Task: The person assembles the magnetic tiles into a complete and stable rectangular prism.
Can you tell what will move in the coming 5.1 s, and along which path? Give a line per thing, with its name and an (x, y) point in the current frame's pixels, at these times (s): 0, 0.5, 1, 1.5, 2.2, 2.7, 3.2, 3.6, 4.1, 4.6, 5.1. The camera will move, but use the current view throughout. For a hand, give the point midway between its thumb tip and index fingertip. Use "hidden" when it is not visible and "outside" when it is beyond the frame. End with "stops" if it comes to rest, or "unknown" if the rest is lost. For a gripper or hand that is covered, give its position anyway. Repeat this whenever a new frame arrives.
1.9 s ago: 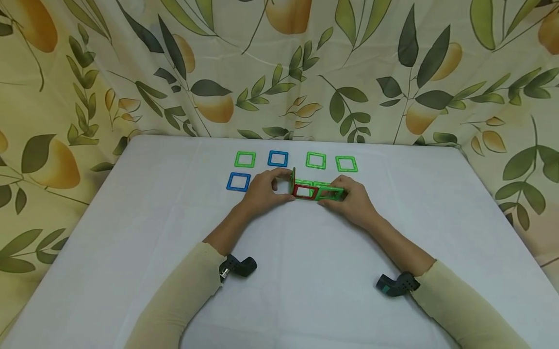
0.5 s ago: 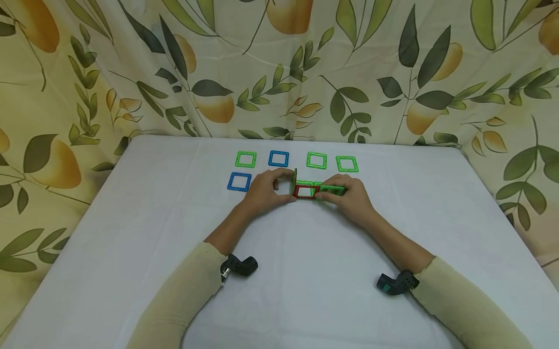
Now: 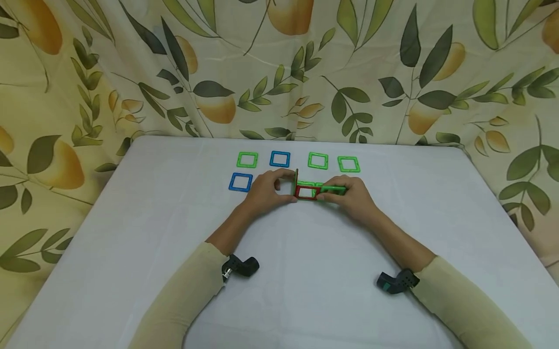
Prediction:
red and green magnetic tile structure: (312, 190) (314, 190) (314, 190) (314, 191) (311, 191) (307, 196) (303, 198) stops
green square magnetic tile: (332, 192) (332, 194) (330, 194) (329, 196) (322, 201) (307, 210) (298, 210) (296, 210) stops
green square magnetic tile: (348, 165) (348, 165) (348, 165) (352, 175) (353, 181) (350, 186) (340, 186) (336, 188) (328, 184) (322, 188) (319, 190)
right hand: (328, 194) (343, 189) (368, 172) (362, 179) (369, 180) (365, 182) (357, 184) (354, 190) (341, 194) (337, 198) (333, 200)

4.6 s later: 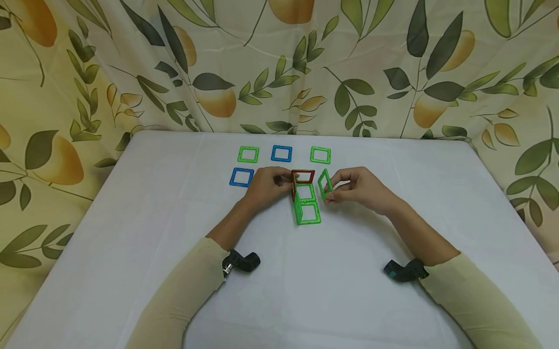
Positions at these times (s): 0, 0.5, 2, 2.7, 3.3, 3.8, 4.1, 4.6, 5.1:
right hand: (340, 194) (336, 196) (331, 202) (329, 203) (337, 194) (345, 168) (341, 158) (337, 155) (341, 157)

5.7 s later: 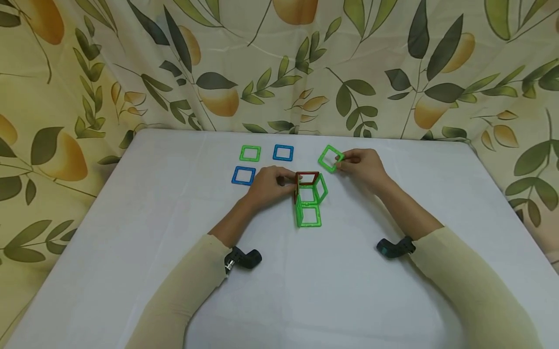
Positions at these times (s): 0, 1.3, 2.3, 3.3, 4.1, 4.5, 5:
green square magnetic tile: (330, 159) (341, 203) (325, 212) stops
right hand: (348, 162) (354, 212) (335, 224) (331, 224) (334, 223) (345, 206) (340, 180)

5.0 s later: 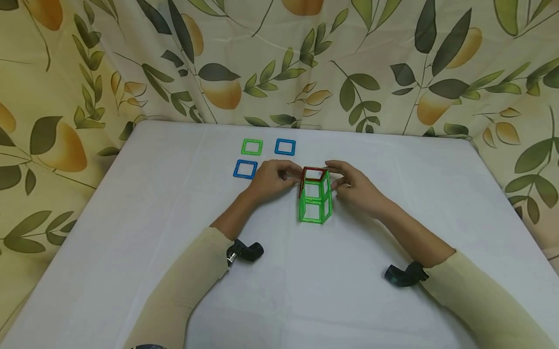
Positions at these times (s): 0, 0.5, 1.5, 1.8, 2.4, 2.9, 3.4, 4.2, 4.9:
red and green magnetic tile structure: (315, 195) (318, 196) (322, 202) (323, 203) (327, 204) (328, 206) (324, 202) (321, 189) (318, 187)
green square magnetic tile: (302, 206) (303, 205) (305, 206) (305, 205) (308, 206) (309, 205) (306, 195) (306, 180) (303, 177)
green square magnetic tile: (326, 185) (330, 188) (340, 198) (342, 200) (344, 207) (344, 210) (338, 208) (332, 198) (328, 197)
green square magnetic tile: (327, 207) (327, 211) (324, 219) (324, 220) (323, 223) (323, 224) (314, 216) (307, 198) (303, 196)
blue square magnetic tile: (245, 169) (245, 169) (245, 169) (245, 169) (244, 169) (245, 164) (247, 162) (259, 166) (278, 176)
left hand: (311, 177) (308, 174) (281, 155) (268, 160) (258, 169) (259, 166) (259, 163) (268, 166) (287, 175)
right hand: (343, 176) (340, 181) (351, 191) (348, 187) (351, 191) (354, 196) (353, 195) stops

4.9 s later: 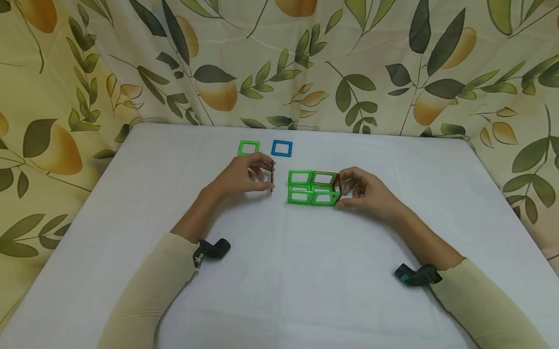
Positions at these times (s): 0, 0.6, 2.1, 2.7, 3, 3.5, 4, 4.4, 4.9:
blue square magnetic tile: (273, 176) (279, 178) (284, 183) stops
green square magnetic tile: (249, 148) (249, 148) (249, 148) (249, 148) (249, 148) (249, 149) (256, 166) (258, 170) (259, 173)
left hand: (283, 176) (290, 179) (295, 183) (292, 181) (280, 170) (267, 162) (267, 167) (268, 168) (269, 174)

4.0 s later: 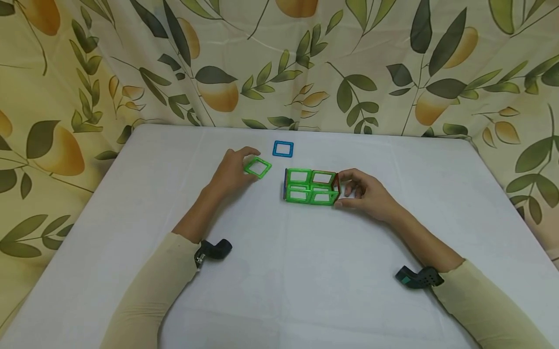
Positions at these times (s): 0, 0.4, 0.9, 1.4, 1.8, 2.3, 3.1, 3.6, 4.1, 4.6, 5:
green square magnetic tile: (257, 167) (259, 171) (260, 174) (265, 170) (274, 166) (291, 174) (296, 179) stops
left hand: (269, 167) (269, 169) (270, 174) (276, 171) (285, 167) (301, 173) (307, 178) (307, 180) (291, 159) (274, 157) (278, 148)

